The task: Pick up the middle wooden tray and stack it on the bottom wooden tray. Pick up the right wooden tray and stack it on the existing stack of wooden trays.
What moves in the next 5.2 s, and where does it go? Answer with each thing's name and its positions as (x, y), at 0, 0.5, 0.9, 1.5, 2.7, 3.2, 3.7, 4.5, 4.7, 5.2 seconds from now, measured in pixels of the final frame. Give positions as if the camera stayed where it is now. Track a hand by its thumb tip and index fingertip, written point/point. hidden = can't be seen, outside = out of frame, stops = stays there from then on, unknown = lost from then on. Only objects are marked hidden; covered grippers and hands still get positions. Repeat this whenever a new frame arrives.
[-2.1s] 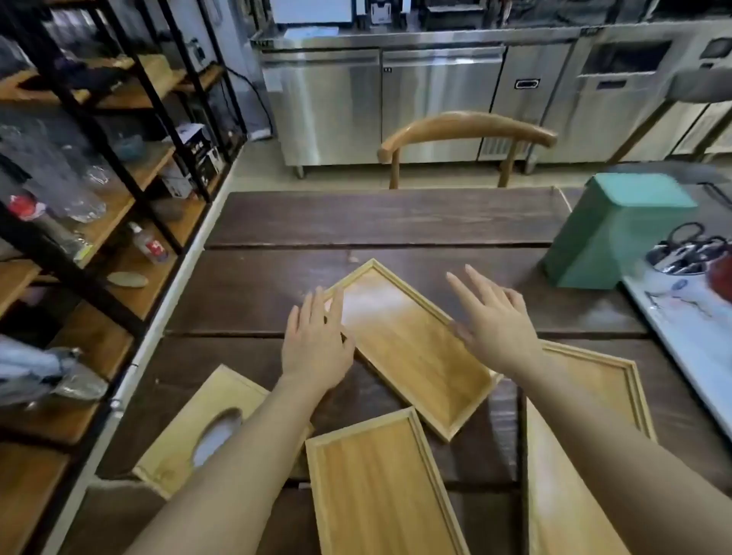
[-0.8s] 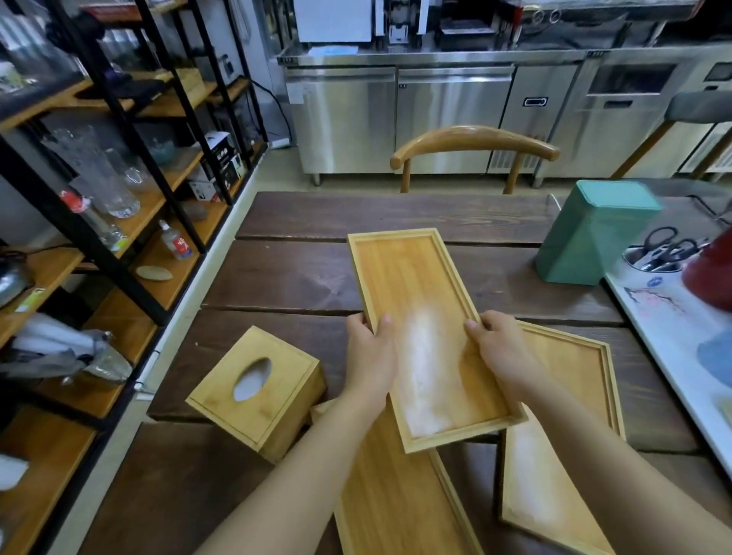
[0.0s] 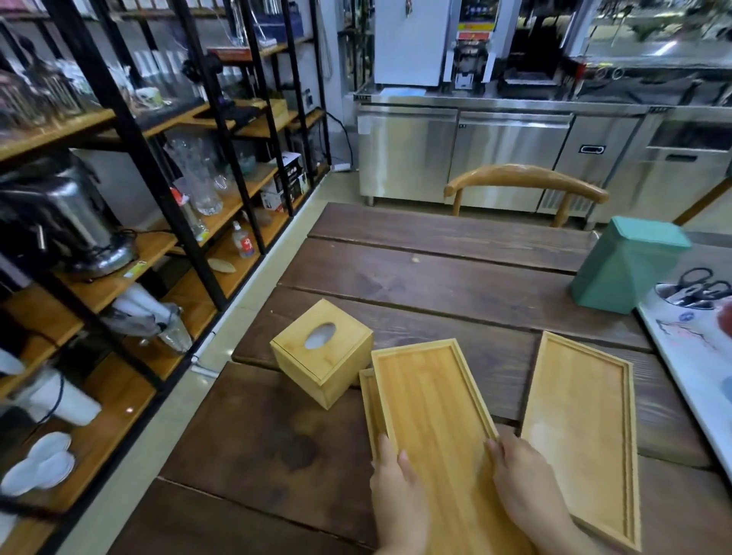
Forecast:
rectangular wooden tray: (444, 446) (428, 460) (429, 455) (435, 462) (427, 453) hidden hidden hidden hidden hidden
rectangular wooden tray: (581, 423) (581, 423) (581, 423) (579, 421) (517, 408) (435, 449) (425, 455) (426, 459) (427, 462) (456, 457)
left hand: (397, 447)/(381, 426) (381, 464)/(368, 439) (380, 456)/(372, 430) (392, 437)/(375, 411) (500, 401)/(488, 396) (392, 449)/(399, 464) (382, 446)/(383, 456) (394, 466)/(379, 435) (393, 466)/(377, 433) (427, 458)/(416, 427)
right hand: (489, 437)/(491, 449) (470, 448)/(469, 462) (466, 441)/(469, 454) (529, 430)/(538, 431) (585, 447)/(575, 470) (498, 463)/(511, 493) (484, 469)/(497, 488) (470, 481)/(462, 452) (472, 481)/(462, 449) (503, 479)/(497, 449)

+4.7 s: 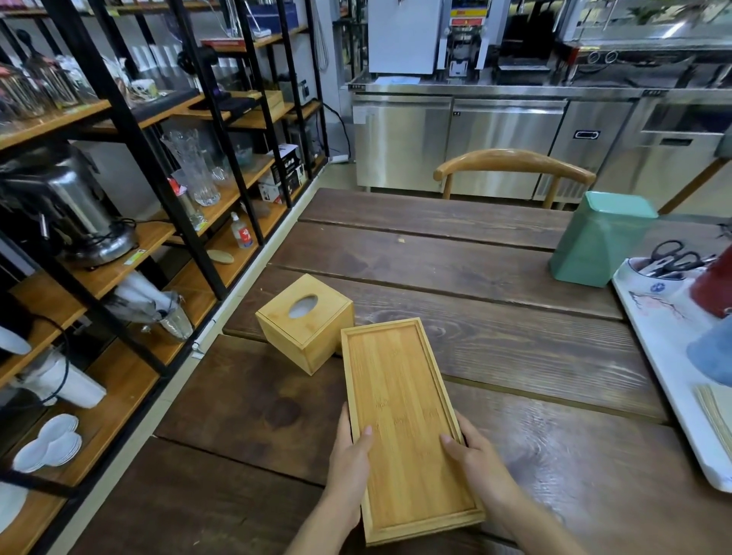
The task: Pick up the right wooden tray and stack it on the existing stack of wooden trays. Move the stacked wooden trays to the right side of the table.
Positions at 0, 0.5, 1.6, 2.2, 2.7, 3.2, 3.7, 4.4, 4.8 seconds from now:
rectangular wooden tray: hidden hidden (582, 399) (611, 370) (614, 352) (612, 353) (618, 348) (611, 353) (611, 351)
rectangular wooden tray: hidden hidden (575, 403) (606, 377) (609, 357) stops
rectangular wooden tray: (405, 423) (438, 419) (596, 390) (622, 362) (625, 344) (624, 345) (629, 339) (622, 343) (620, 341)
left hand: (367, 421)/(355, 394) (400, 414)/(391, 388) (614, 532)/(555, 411) (597, 460)/(582, 374) (600, 430)/(590, 356) (611, 427)/(597, 382) (613, 370)/(578, 346) (601, 362)/(565, 339) (606, 366)/(562, 340)
right hand: (440, 434)/(433, 407) (469, 432)/(466, 407) (628, 481)/(655, 415) (646, 466)/(668, 385) (652, 436)/(672, 364) (651, 430)/(671, 373) (675, 383)/(691, 373) (690, 383)/(676, 388) (686, 380)/(676, 378)

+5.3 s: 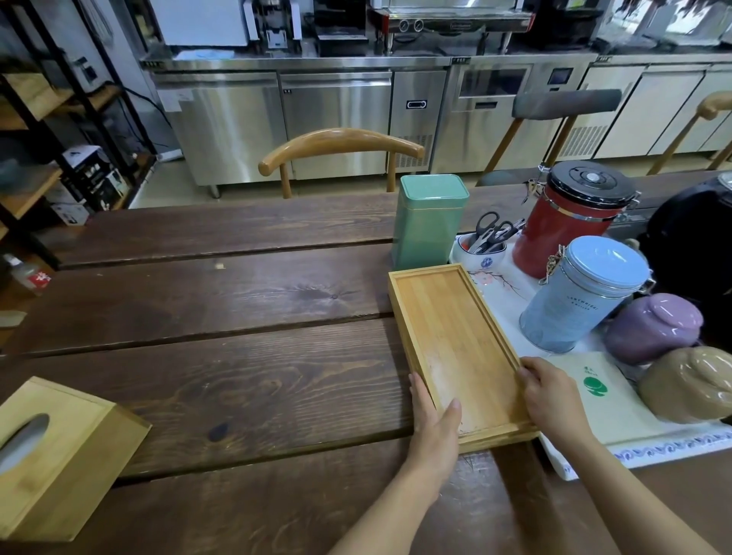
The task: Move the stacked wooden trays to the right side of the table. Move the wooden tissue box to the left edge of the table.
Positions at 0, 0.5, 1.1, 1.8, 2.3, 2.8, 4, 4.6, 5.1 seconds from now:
rectangular wooden tray: (460, 348) (460, 350) (466, 346) (464, 345) (462, 344) (460, 349) (338, 368) hidden hidden
wooden tissue box: (48, 455) (48, 455) (48, 455) (48, 455) (48, 455) (48, 455) (113, 431) outside outside
left hand: (458, 396)/(413, 365) (448, 400)/(413, 365) (432, 331)/(407, 316) (421, 300)/(395, 287) (420, 302)/(395, 290) (362, 321)/(341, 304) outside outside outside
right hand: (523, 368)/(516, 361) (524, 371)/(518, 365) (486, 328)/(488, 331) (483, 312)/(465, 296) (478, 307)/(464, 291) (461, 302)/(470, 292) (73, 434)/(117, 402) outside outside

